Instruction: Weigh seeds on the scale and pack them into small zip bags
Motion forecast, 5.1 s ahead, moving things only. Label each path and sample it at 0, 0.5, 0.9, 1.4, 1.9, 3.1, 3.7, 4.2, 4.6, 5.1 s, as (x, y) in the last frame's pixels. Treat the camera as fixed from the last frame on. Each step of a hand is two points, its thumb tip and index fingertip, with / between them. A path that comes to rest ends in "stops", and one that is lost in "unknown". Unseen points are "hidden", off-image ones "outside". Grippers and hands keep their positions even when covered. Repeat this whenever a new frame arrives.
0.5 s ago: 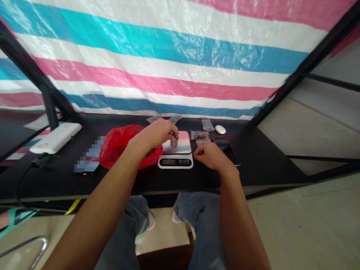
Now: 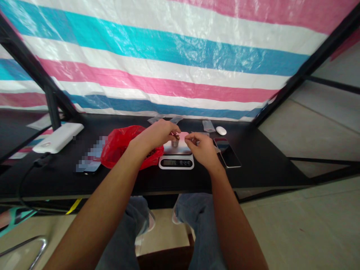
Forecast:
small clear zip bag: hidden hidden hidden hidden hidden hidden hidden (203, 148) (203, 147) (166, 163)
left hand: (174, 139)/(178, 140) (174, 138)/(176, 140) (174, 138)/(176, 139) (173, 139)/(178, 139) (172, 139)/(177, 137) (174, 138)/(177, 135) (148, 150)/(149, 150) (148, 143)/(149, 145) (149, 141)/(151, 140) (172, 172)/(177, 153)
right hand: (187, 140)/(184, 140) (181, 139)/(177, 137) (178, 138)/(174, 136) (184, 135)/(181, 135) (182, 134)/(177, 134) (178, 134)/(175, 137) (179, 133)/(176, 135) (198, 138)/(200, 137) (202, 140)/(203, 144) (172, 161)/(175, 163)

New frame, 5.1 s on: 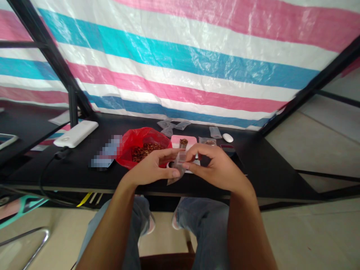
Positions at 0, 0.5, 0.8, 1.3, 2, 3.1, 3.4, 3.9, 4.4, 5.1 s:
small clear zip bag: (178, 164) (162, 152) (167, 155) (170, 154) (171, 153) (171, 150) (167, 146) (156, 152) (158, 151) (175, 158)
left hand: (185, 174)/(188, 156) (172, 154)/(167, 147) (177, 161)/(169, 151) (180, 161)/(172, 152) (180, 158)/(176, 150) (180, 150)/(178, 135) (175, 148)/(170, 130) (156, 139)/(165, 128) (151, 142)/(166, 127) (185, 166)/(184, 142)
right hand: (184, 163)/(188, 165) (187, 145)/(191, 136) (182, 147)/(184, 141) (183, 152)/(181, 144) (179, 154)/(173, 147) (176, 148)/(176, 139) (183, 145)/(184, 131) (185, 149)/(186, 139) (184, 185)/(181, 187) (180, 155)/(182, 153)

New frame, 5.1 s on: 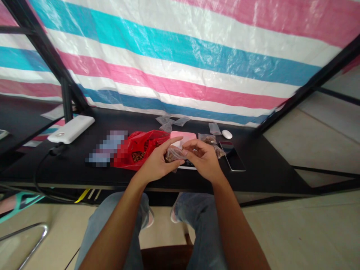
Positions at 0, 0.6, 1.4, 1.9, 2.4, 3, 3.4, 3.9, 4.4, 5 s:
small clear zip bag: (175, 154) (176, 153) (178, 153) (178, 153) (180, 157) (197, 155) (223, 145) (208, 153) stops
red plastic bag of seeds: (141, 149) (141, 149) (141, 149) (141, 149) (141, 149) (141, 149) (143, 150) (137, 142) (136, 146) (137, 151)
left hand: (185, 162)/(184, 138) (186, 158)/(182, 138) (177, 144)/(176, 148) (177, 144)/(174, 147) (183, 152)/(181, 152) (163, 137)/(164, 139) (137, 136)/(136, 135) (123, 117)/(129, 109) (130, 123)/(136, 119) (141, 157)/(148, 146)
right hand: (180, 151)/(182, 149) (183, 152)/(184, 149) (186, 148)/(187, 152) (185, 149)/(185, 150) (182, 151)/(183, 155) (209, 146)/(207, 149) (218, 138)/(220, 135) (156, 156)/(151, 158) (143, 151)/(137, 153) (148, 151)/(145, 149)

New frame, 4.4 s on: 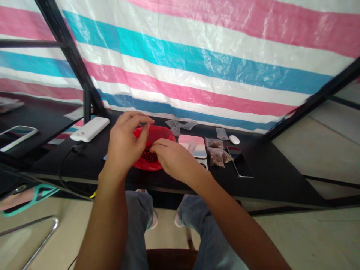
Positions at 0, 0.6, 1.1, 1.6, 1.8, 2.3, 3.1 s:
left hand: (147, 126)/(151, 122) (151, 158)/(157, 148) unknown
right hand: (156, 152)/(149, 154) (158, 152)/(155, 150) (157, 159)/(153, 153) (157, 158)/(156, 152) (158, 153)/(157, 152) (165, 143)/(162, 146) (196, 142)/(191, 143)

